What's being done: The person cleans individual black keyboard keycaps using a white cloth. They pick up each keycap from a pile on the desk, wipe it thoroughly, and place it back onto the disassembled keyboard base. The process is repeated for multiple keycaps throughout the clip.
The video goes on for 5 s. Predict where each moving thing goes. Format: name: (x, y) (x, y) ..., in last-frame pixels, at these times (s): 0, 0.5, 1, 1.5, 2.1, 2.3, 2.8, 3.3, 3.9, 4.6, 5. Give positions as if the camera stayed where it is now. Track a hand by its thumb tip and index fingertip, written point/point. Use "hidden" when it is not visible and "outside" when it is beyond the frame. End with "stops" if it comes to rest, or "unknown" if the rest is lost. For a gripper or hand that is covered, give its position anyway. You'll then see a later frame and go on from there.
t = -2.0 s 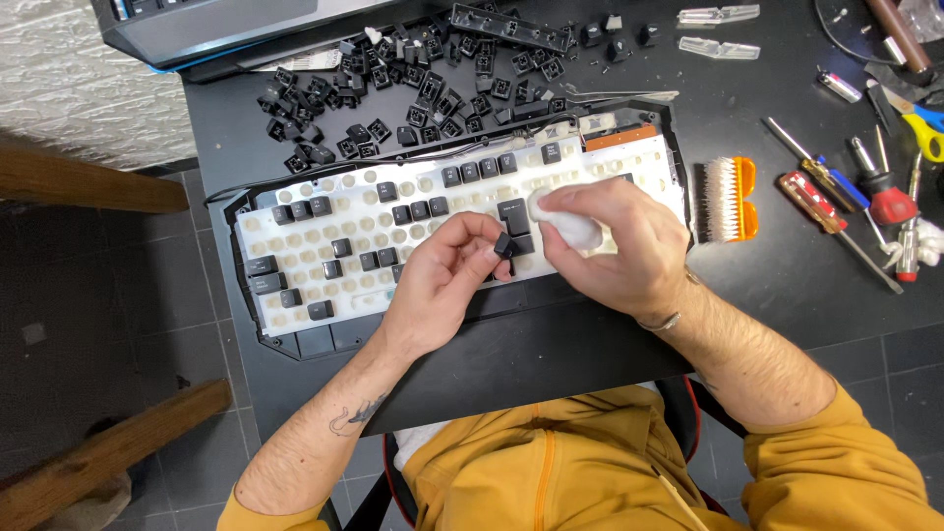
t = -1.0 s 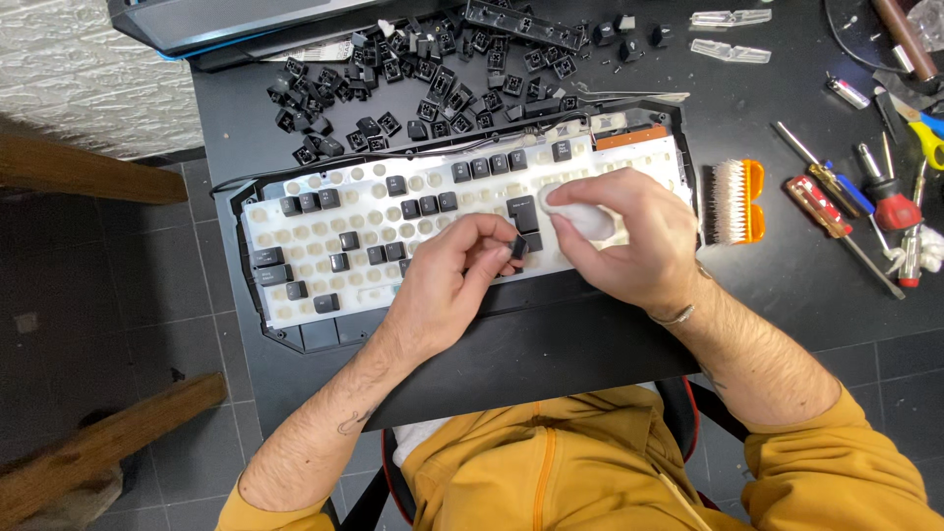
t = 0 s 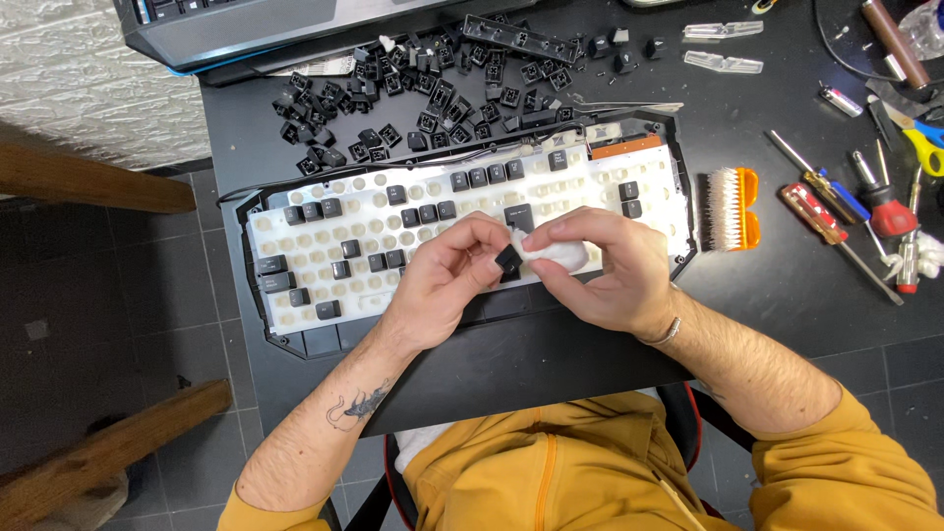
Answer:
white cloth: (553, 254) (554, 251) (523, 253) (525, 243) (538, 219) (526, 236) (520, 243) (518, 245) (535, 225) (522, 231) (539, 212)
small square black keycap: (507, 260) (510, 260) (496, 233) (501, 236) (505, 243) (495, 225) (503, 232) (503, 233) (492, 225) (506, 240) (500, 240)
left hand: (501, 257)/(511, 250) (505, 260)/(513, 251) (492, 238)/(502, 227) (492, 242)/(503, 234) (498, 244)/(508, 236) (484, 237)/(491, 226) (497, 249)/(492, 232) (499, 250)/(491, 234) (481, 235)/(487, 219) (493, 247)/(501, 231) (488, 243)/(498, 232)
right hand: (530, 258)/(546, 229) (532, 254)/(551, 226) (522, 264)/(525, 267) (521, 270)/(528, 271) (533, 228)/(536, 240) (521, 256)/(525, 262) (521, 276)/(516, 273) (518, 278)/(513, 274) (540, 230)/(533, 235) (527, 241)/(515, 247) (542, 220)/(531, 224)

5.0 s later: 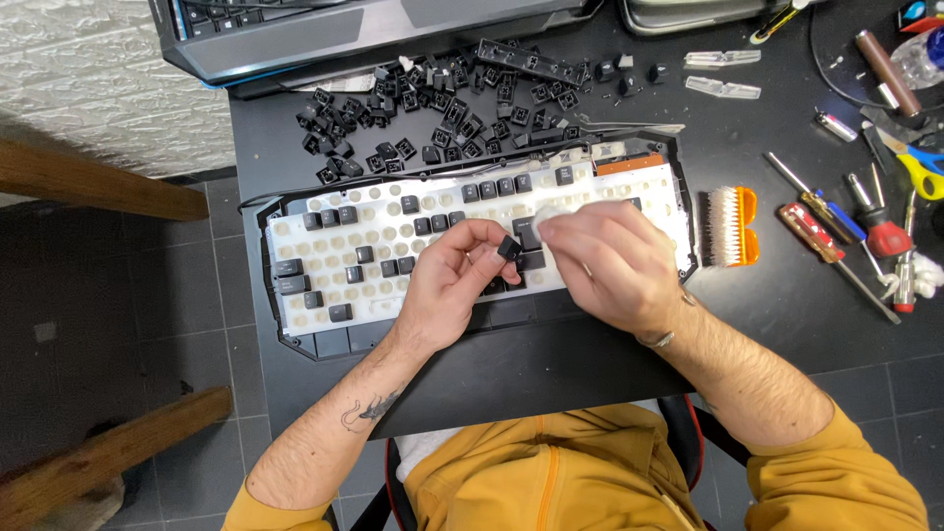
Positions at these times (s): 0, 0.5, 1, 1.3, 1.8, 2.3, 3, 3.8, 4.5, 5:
white cloth: (547, 223) (539, 229) (528, 238) (524, 250) (531, 248) (549, 221) (570, 236) (515, 276) (552, 294) (550, 283)
small square black keycap: (509, 249) (511, 246) (514, 253) (501, 240) (513, 250) (509, 250) (505, 250) (504, 241) (514, 286) (515, 263)
left hand: (497, 252)/(507, 241) (500, 252)/(510, 240) (502, 258)/(511, 245) (490, 244)/(500, 233) (502, 254)/(511, 240) (501, 249)/(513, 243) (501, 250)/(515, 245) (494, 245)/(504, 234) (504, 284)/(517, 280) (512, 270)/(511, 246)
right hand: (550, 230)/(540, 233) (545, 241)/(530, 245) (536, 245)/(526, 252) (530, 264)/(523, 267) (537, 247)/(528, 244) (551, 230)/(543, 227) (553, 229)/(532, 230) (528, 276)/(519, 282) (524, 287)/(516, 271) (525, 268)/(521, 258)

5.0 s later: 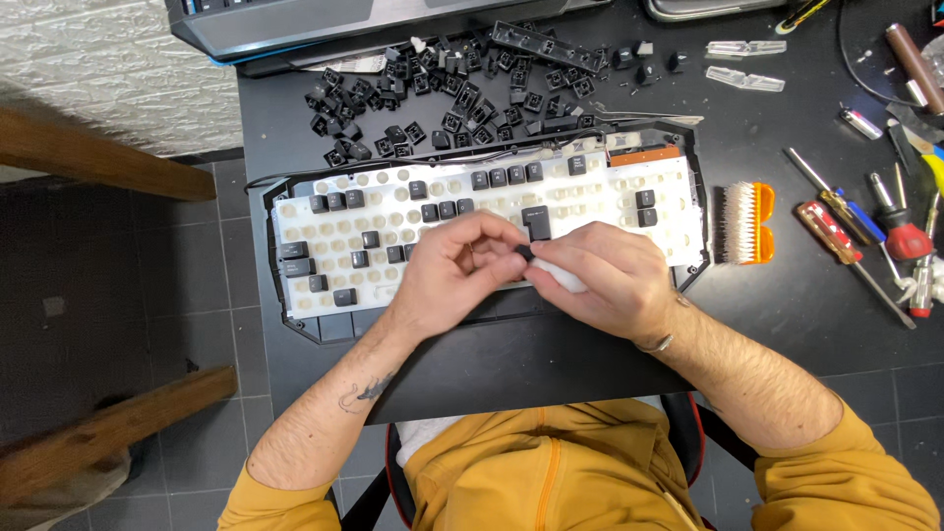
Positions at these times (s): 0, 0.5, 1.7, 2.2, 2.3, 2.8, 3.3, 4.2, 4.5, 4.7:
white cloth: (559, 274) (604, 202) (603, 206) (603, 208) (603, 208) (605, 207) (605, 209) (606, 212) (611, 215) (599, 232)
small square black keycap: (524, 254) (445, 202) (450, 247) (450, 248) (452, 249) (465, 243) (469, 246) (467, 253) stops
left hand: (520, 261)/(521, 236) (460, 213)/(458, 193) (467, 254)/(483, 221) (464, 251)/(477, 236) (465, 251)/(479, 238) (463, 246)/(477, 224) (464, 253)/(477, 236) (449, 249)/(469, 235) (450, 258)/(471, 241) (433, 222)/(453, 196)
right hand: (534, 258)/(531, 248) (577, 184)/(590, 183) (571, 190)/(575, 185) (571, 192)/(573, 186) (571, 192)/(575, 187) (572, 190)/(577, 186) (570, 191)/(574, 187) (574, 192)/(576, 191) (573, 197)/(577, 193) (560, 215)/(561, 215)

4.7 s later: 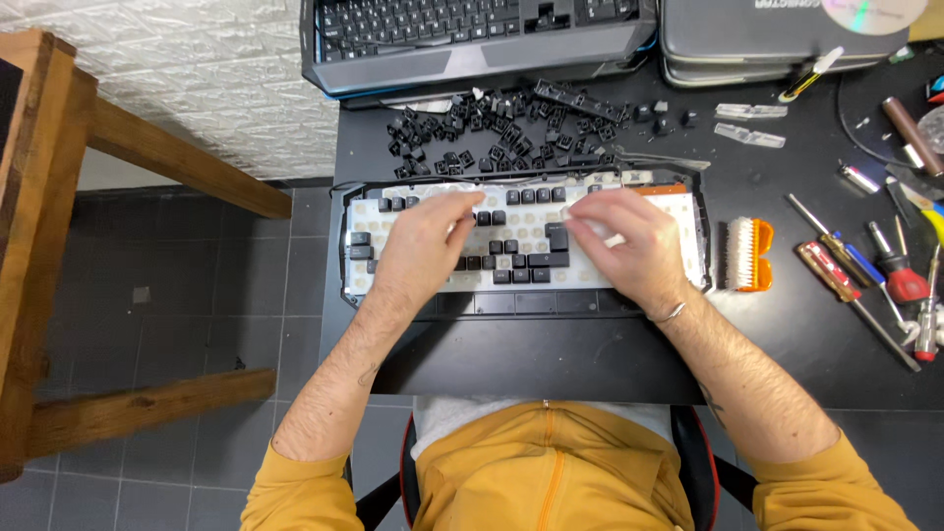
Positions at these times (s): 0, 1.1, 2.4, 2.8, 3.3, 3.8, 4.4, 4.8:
white cloth: (597, 230) (585, 222) (557, 222) (556, 230) (569, 215) (541, 237) (530, 244) (539, 232)
long black keycap: hidden hidden (532, 232) (541, 229) (545, 234) (552, 225) (542, 220) (542, 221)
left hand: (469, 218)/(486, 197) (508, 139)/(513, 135) (525, 240)/(531, 221) (536, 237)/(545, 220) (543, 243)/(554, 229) (539, 232)/(550, 219) (535, 226)/(542, 212) (537, 242)/(542, 229)
right hand: (568, 216)/(568, 214) (569, 214)/(557, 207) (561, 232)/(558, 221) (557, 239)/(550, 238) (568, 224)/(561, 228) (547, 251)/(542, 250) (540, 259)/(533, 256) (547, 243)/(543, 241)

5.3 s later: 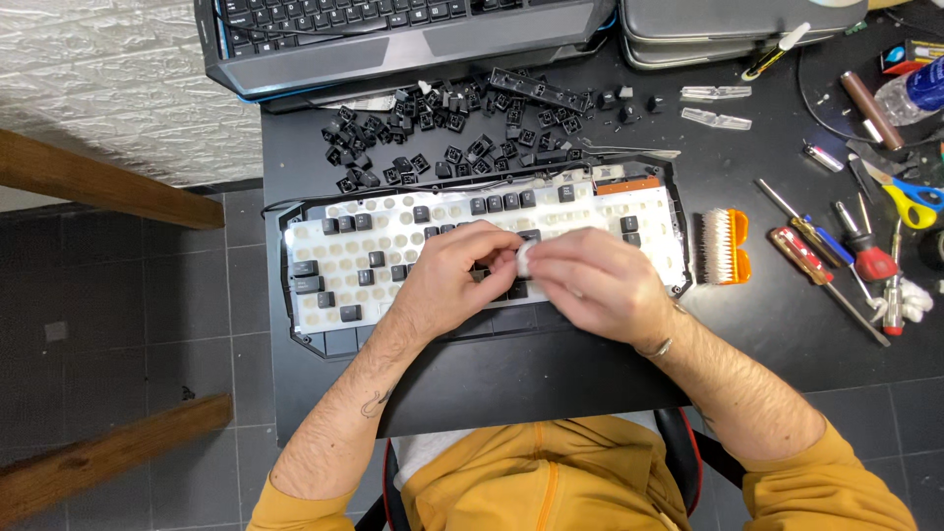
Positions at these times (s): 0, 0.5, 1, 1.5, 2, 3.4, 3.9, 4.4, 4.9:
white cloth: (525, 258) (554, 241) (531, 270) (536, 265) (539, 268) (535, 255) (546, 243) stops
left hand: (516, 261)/(524, 249) (512, 256)/(520, 237) (513, 250)/(503, 229) (514, 254)/(504, 230) (518, 249)/(521, 231) (531, 262)/(536, 244) (525, 266)/(534, 256) (512, 253)/(525, 246) (518, 243)/(521, 227)
right hand: (535, 266)/(525, 268) (553, 246)/(553, 243) (536, 290)/(537, 290) (531, 286)/(538, 287) (540, 293)/(545, 292) (545, 265)/(536, 273) (561, 246)/(550, 250) (556, 248)/(550, 253) (552, 257)/(543, 262)

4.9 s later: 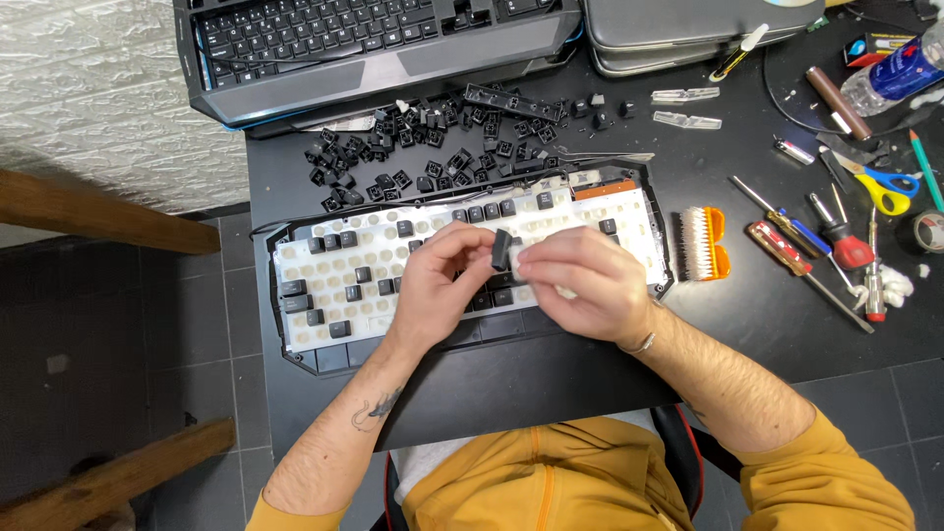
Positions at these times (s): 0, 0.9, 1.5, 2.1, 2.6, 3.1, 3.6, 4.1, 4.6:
white cloth: (519, 261) (524, 260) (543, 270) (562, 280) (644, 302) (714, 321) (692, 313) stops
long black keycap: (501, 249) (492, 261) (494, 256) (511, 278) (583, 381) (627, 323) (664, 274) (663, 257) (661, 256)
left hand: (498, 256)/(500, 241) (489, 264)/(502, 251) (486, 259)/(505, 255) (501, 279)/(517, 275) (579, 379)/(590, 379) (673, 311)/(680, 254) (666, 293)/(673, 257) (661, 272)/(665, 236) (661, 272)/(660, 236)
right hand: (529, 268)/(520, 274) (528, 265)/(523, 264) (555, 236)/(532, 238) (516, 281)/(519, 259) (590, 382)/(597, 370) (683, 299)/(704, 291) (677, 291)/(684, 285) (675, 299)/(685, 274) (670, 297)/(677, 272)

